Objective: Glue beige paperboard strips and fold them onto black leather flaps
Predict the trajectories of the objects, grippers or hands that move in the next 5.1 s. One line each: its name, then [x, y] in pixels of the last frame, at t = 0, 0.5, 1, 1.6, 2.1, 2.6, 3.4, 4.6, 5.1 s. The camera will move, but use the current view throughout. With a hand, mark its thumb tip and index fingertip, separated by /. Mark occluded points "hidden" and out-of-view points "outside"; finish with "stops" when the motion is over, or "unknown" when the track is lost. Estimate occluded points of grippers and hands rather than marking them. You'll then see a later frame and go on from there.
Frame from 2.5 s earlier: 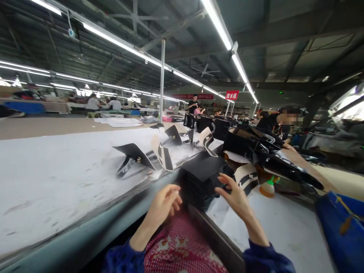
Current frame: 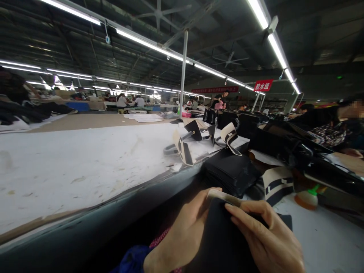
beige paperboard-backed panel with handle: [223, 197] [228, 198] [227, 198] [228, 201] [218, 199] [225, 200] [242, 193] [252, 197] [251, 205]
black leather flap: [222, 239] [223, 238] [224, 238] [223, 242] [221, 231] [222, 227] [213, 211] [241, 233] [240, 237]
left hand: [219, 205]/[223, 192] [221, 212]/[224, 192] [222, 213]/[225, 192] [216, 212]/[221, 198] [202, 200]/[210, 205] [197, 205]/[208, 205] [177, 189]/[180, 188] [218, 198]/[221, 203] [223, 204]/[227, 214]
right hand: [238, 215]/[225, 207] [239, 212]/[221, 202] [239, 213]/[220, 202] [234, 212]/[218, 199] [240, 207]/[240, 199] [243, 204]/[243, 199] [260, 212]/[267, 208] [292, 231]/[287, 223] [285, 216]/[285, 223]

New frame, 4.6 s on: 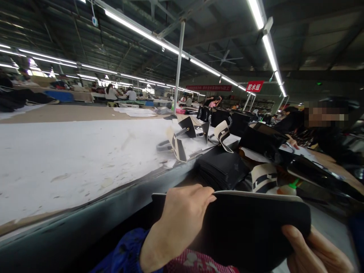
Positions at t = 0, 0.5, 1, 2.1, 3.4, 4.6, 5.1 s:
beige paperboard-backed panel with handle: [245, 193] [243, 201] [247, 203] [184, 206] [194, 242] [201, 201] [252, 234]
black leather flap: [233, 227] [233, 232] [241, 239] [247, 243] [172, 235] [201, 224] hidden
left hand: [213, 194]/[216, 199] [218, 201]/[221, 210] [237, 205]/[240, 203] [249, 205]/[251, 200] [173, 183]/[199, 196] unknown
right hand: [278, 223]/[274, 216] [274, 210]/[273, 216] [268, 213]/[264, 218] [265, 217]/[263, 227] [207, 208]/[201, 220] [230, 225]/[229, 221] [325, 250]/[317, 259]

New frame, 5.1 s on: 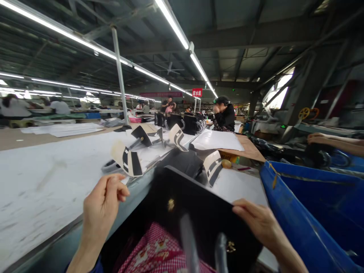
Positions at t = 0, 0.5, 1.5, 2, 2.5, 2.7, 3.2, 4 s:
beige paperboard-backed panel with handle: [127, 159] [127, 159] [127, 159] [124, 159] [120, 174] [157, 199] [162, 198] [159, 201]
black leather flap: hidden [176, 165] [163, 183] [185, 199] [182, 219] [180, 232] [170, 243] [171, 246]
left hand: [119, 179]/[124, 184] [114, 187]/[117, 192] [147, 195]/[155, 187] [131, 167]/[124, 162] [86, 172]/[93, 170] [120, 199]/[129, 197] [154, 214]/[161, 197] [145, 221]/[159, 198]

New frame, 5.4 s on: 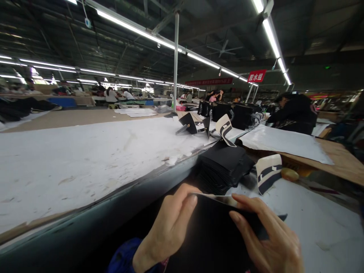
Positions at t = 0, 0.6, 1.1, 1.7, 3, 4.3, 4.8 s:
beige paperboard-backed panel with handle: [219, 199] [215, 206] [220, 216] [240, 191] [231, 189] [241, 199] [174, 214]
black leather flap: [215, 235] [216, 238] [218, 239] [201, 211] [229, 224] [240, 234] [240, 234]
left hand: [195, 196]/[203, 202] [194, 209]/[205, 208] [195, 220]/[207, 215] [161, 190]/[167, 189] [206, 191]/[208, 192] [230, 204]/[234, 209] [227, 205]/[233, 210]
right hand: [233, 208]/[231, 196] [235, 203]/[233, 199] [234, 201]/[224, 202] [263, 208]/[263, 213] unknown

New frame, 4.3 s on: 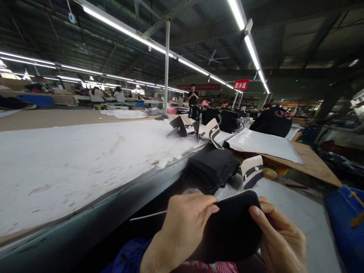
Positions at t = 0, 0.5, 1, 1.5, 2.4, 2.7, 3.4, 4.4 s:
beige paperboard-backed panel with handle: [225, 198] [157, 217] [231, 207] [236, 207] [256, 233] [243, 228] [205, 221] [210, 226]
black leather flap: [225, 231] [224, 232] [232, 237] [236, 241] [222, 244] [213, 233] hidden hidden
left hand: [216, 204]/[219, 209] [213, 205]/[218, 210] [221, 210]/[225, 219] [236, 220]/[229, 223] [251, 214]/[242, 229] [241, 197]/[238, 212] [199, 185]/[203, 177] [201, 197]/[188, 210]
right hand: [248, 206]/[248, 213] [247, 205]/[248, 218] [254, 208]/[250, 223] [252, 210]/[250, 225] [242, 196]/[230, 203] [215, 204]/[218, 213] [215, 190]/[211, 190] [218, 188]/[213, 192]

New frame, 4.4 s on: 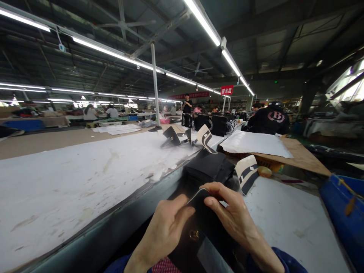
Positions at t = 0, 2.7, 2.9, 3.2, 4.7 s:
beige paperboard-backed panel with handle: [246, 173] [256, 178] [252, 183] [254, 182] [217, 234]
left hand: [192, 206]/[180, 222] [182, 185]/[182, 185] [215, 212]/[213, 202] [213, 208]/[212, 205] [194, 208]/[196, 216]
right hand: [205, 194]/[203, 199] [238, 181]/[243, 177] [244, 185]/[253, 179] [232, 184]/[238, 181] [206, 172]/[207, 169]

